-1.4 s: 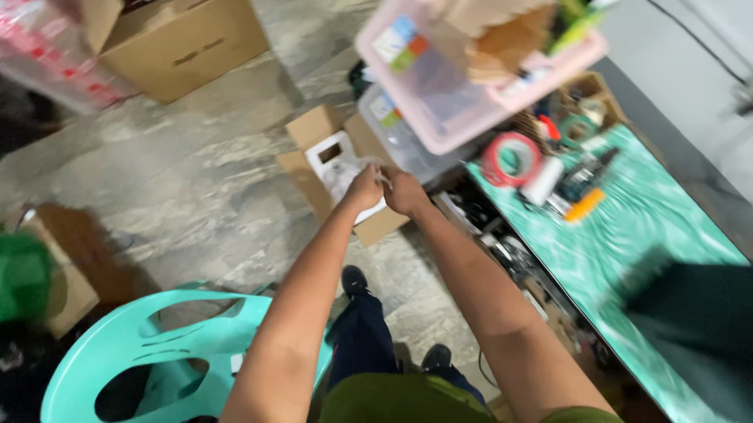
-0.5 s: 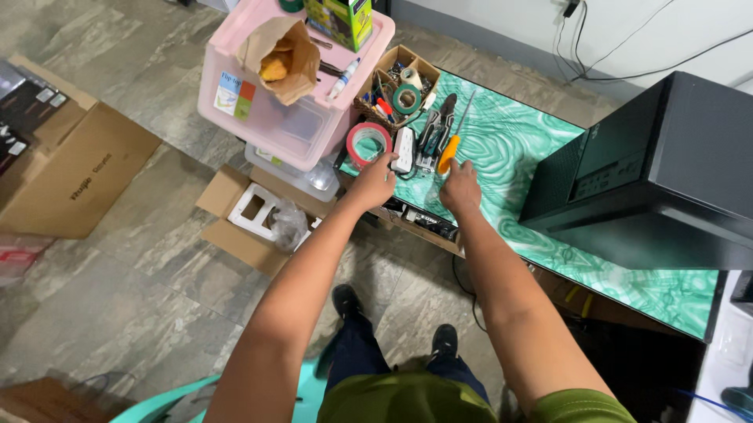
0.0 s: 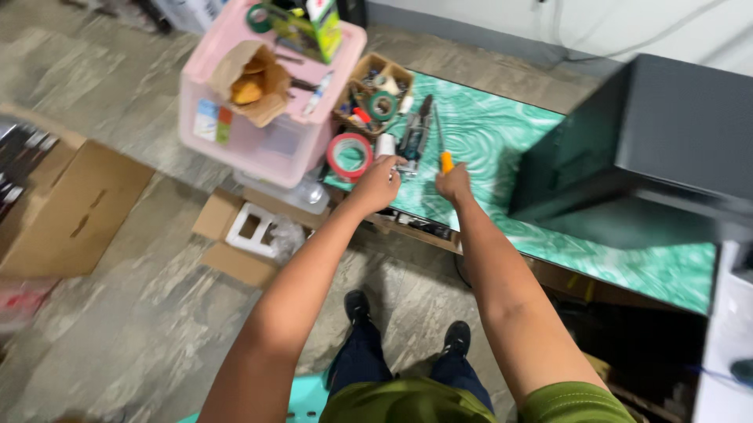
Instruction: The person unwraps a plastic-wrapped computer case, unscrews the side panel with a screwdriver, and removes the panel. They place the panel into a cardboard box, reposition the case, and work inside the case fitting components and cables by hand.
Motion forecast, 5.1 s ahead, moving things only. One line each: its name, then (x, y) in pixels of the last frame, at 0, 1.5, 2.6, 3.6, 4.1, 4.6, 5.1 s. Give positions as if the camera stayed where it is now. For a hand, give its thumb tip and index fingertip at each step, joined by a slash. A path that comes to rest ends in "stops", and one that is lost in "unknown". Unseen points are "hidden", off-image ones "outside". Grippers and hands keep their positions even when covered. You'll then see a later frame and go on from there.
orange-handled screwdriver: (444, 150) (687, 160) (671, 329) (681, 328) (687, 329) (691, 328) (722, 334)
black computer case: (641, 159) (571, 101) (593, 104) (609, 109) (622, 104) stops
left hand: (395, 173)/(402, 163) (611, 48)/(620, 28) (716, 147)/(670, 151) (711, 159)/(666, 158) (659, 208)/(662, 193) (642, 193)/(656, 194) (646, 192)/(660, 189)
right hand: (438, 168)/(460, 160) (620, 190)/(651, 172) (614, 333)/(640, 311) (649, 340)/(635, 306) (648, 338)/(671, 320) (669, 351)/(678, 352) (651, 357)/(676, 355)

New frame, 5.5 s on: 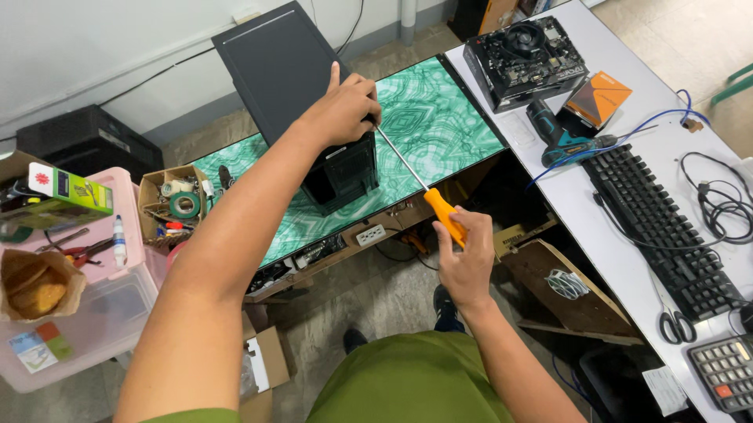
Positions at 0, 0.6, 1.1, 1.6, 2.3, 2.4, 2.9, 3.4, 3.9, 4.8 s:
orange-handled screwdriver: (428, 190) (424, 194) (427, 194) (426, 199) (432, 203) (433, 202) (430, 207) (425, 210) (415, 246) (405, 235)
left hand: (368, 129)/(373, 128) (370, 133)/(374, 127) (371, 131)/(375, 128) (370, 132)/(373, 129) (366, 138)/(374, 127) (367, 133)/(373, 127) (371, 134)/(373, 127) (373, 132)/(376, 128) (384, 82)/(378, 86) (354, 68)/(342, 68)
right hand: (438, 222)/(454, 212) (440, 223)/(451, 212) (442, 227)/(452, 209) (433, 234)/(449, 214) (434, 234)/(452, 218) (434, 233)/(452, 218) (434, 236)/(450, 222) (429, 240)/(447, 226) (419, 268)/(430, 254) (420, 246)/(409, 248)

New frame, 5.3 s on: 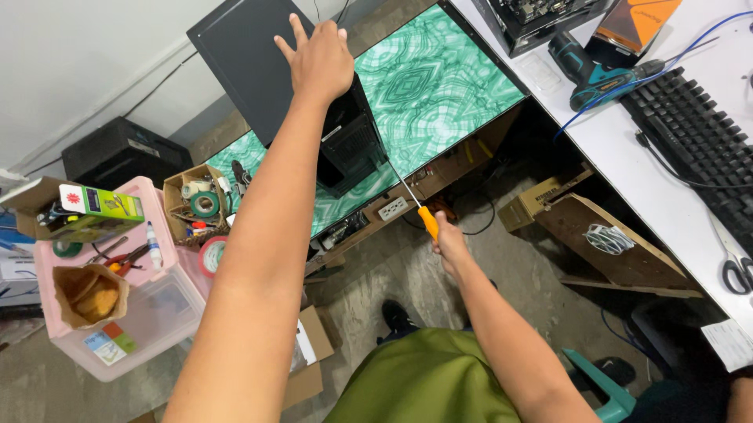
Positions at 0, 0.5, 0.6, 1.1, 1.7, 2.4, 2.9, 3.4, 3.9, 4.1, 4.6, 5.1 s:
left hand: (342, 32)/(334, 37) (343, 33)/(336, 38) (343, 32)/(337, 37) (343, 33)/(336, 40) (340, 29)/(333, 37) (340, 30)/(333, 28) (339, 33)/(333, 39) (340, 33)/(334, 39) (339, 32)/(332, 41) (342, 27)/(335, 34) (405, 162)/(404, 164) (393, 171)/(390, 176)
right hand: (437, 213)/(431, 230) (424, 218)/(426, 218) (419, 225)/(431, 216) (421, 228)/(431, 216) (419, 220)/(422, 213) (429, 231)/(435, 212) (425, 233)/(422, 230) (426, 222)/(421, 225) (423, 223)/(429, 218) (422, 227)/(433, 215) (422, 229)/(432, 218) (432, 237)/(440, 223)

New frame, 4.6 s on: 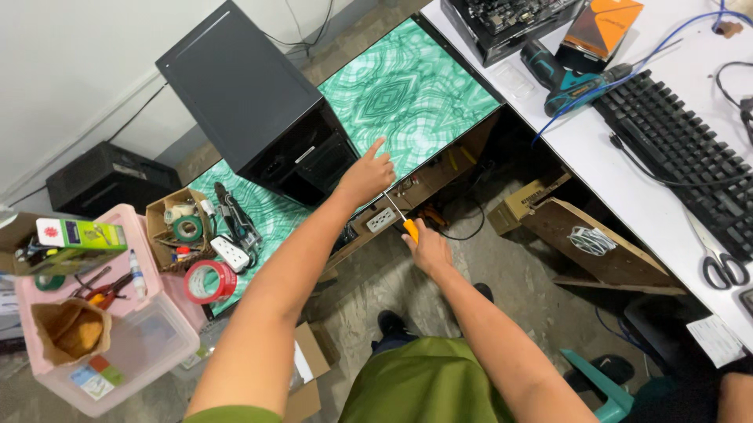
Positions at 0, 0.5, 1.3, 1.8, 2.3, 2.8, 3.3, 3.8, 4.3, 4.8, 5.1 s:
orange-handled screwdriver: (406, 220) (408, 222) (414, 231) (428, 234) (407, 186) (381, 151) (374, 152) (374, 152) (374, 152) (374, 152) (384, 150)
left hand: (384, 173)/(383, 176) (375, 182)/(372, 186) (385, 180)/(382, 181) (387, 181)/(385, 182) (389, 182)/(387, 182) (387, 183)/(384, 180) (409, 164)/(418, 163) (462, 155)/(465, 159) (378, 204)/(378, 208) (315, 224)/(315, 228) (279, 204)/(238, 182)
right hand: (406, 238)/(416, 227) (416, 246)/(423, 231) (422, 257)/(430, 240) (429, 258)/(439, 247) (411, 207)/(422, 194) (390, 176)/(391, 155) (407, 151)/(395, 158) (546, 123)/(550, 121) (587, 137)/(592, 127) (405, 167)/(405, 145) (394, 170)/(398, 147)

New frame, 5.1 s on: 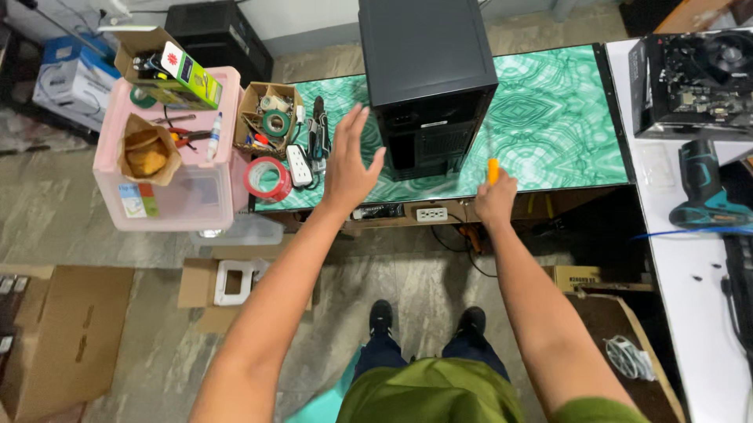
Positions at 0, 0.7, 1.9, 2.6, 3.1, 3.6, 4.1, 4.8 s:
orange-handled screwdriver: (492, 159) (428, 224) (422, 221) (430, 217) (431, 219) (441, 217) (442, 216) (446, 211)
left hand: (380, 153)/(363, 113) (420, 120)/(421, 77) (417, 119)/(422, 79) (424, 116)/(425, 77) (422, 116)/(423, 78) (393, 109)/(420, 110) (401, 113)/(419, 113) (414, 117)/(417, 113)
right hand: (485, 182)/(503, 163) (435, 249)/(450, 230) (428, 247)/(446, 223) (451, 242)/(453, 225) (433, 249)/(455, 231) (457, 248)/(477, 243) (456, 247)/(486, 242) (478, 245)/(481, 241)

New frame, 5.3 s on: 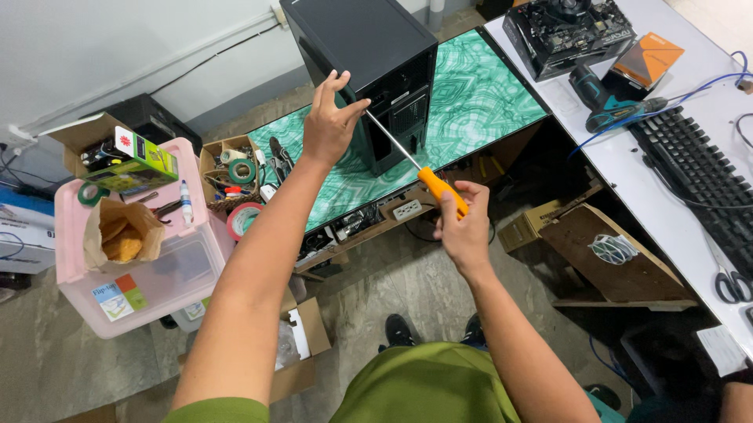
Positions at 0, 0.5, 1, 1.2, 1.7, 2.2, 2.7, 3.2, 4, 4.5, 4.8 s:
orange-handled screwdriver: (421, 169) (421, 175) (430, 205) (421, 222) (411, 218) stops
left hand: (365, 110)/(368, 104) (365, 107)/(358, 110) (357, 108)/(351, 102) (323, 121)/(326, 111) (351, 51)/(326, 36) (357, 47)/(296, 41) (354, 50)/(299, 48) (346, 47)/(303, 46) (349, 45)/(305, 46) stops
right hand: (446, 195)/(457, 187) (433, 209)/(444, 195) (445, 229)/(446, 219) (438, 236)/(438, 230) (427, 232)/(424, 226) (428, 232)/(424, 227) (425, 232)/(409, 239) (430, 224)/(420, 227) (423, 233)/(431, 233) (438, 233)/(417, 238) (440, 231)/(418, 235)

